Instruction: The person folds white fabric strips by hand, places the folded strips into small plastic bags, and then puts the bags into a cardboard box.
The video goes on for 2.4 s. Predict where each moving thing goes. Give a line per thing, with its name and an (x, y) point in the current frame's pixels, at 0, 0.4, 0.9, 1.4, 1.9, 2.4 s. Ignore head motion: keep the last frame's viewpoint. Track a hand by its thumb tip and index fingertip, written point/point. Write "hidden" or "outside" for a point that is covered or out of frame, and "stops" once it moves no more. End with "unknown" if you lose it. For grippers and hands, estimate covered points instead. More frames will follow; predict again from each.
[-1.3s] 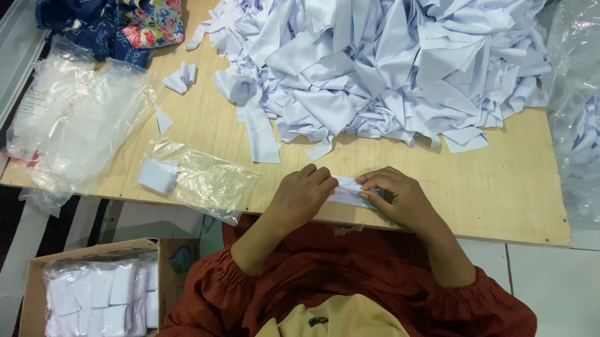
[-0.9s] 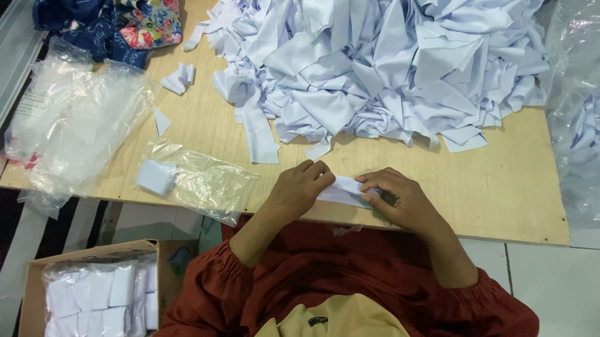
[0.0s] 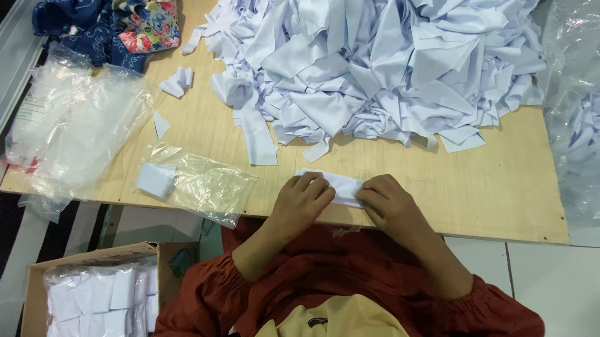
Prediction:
white fabric strip: (339, 188) (340, 196) (335, 192) (331, 194) (320, 110) (330, 96)
left hand: (329, 190)/(329, 194) (341, 218)/(348, 200) (345, 223)/(339, 207) (338, 214)/(316, 191) (332, 129)/(295, 108) (335, 103)/(333, 99)
right hand: (361, 201)/(358, 197) (367, 235)/(363, 217) (362, 211)/(349, 205) (322, 186)/(319, 177) (335, 106)/(337, 98) (336, 98)/(337, 89)

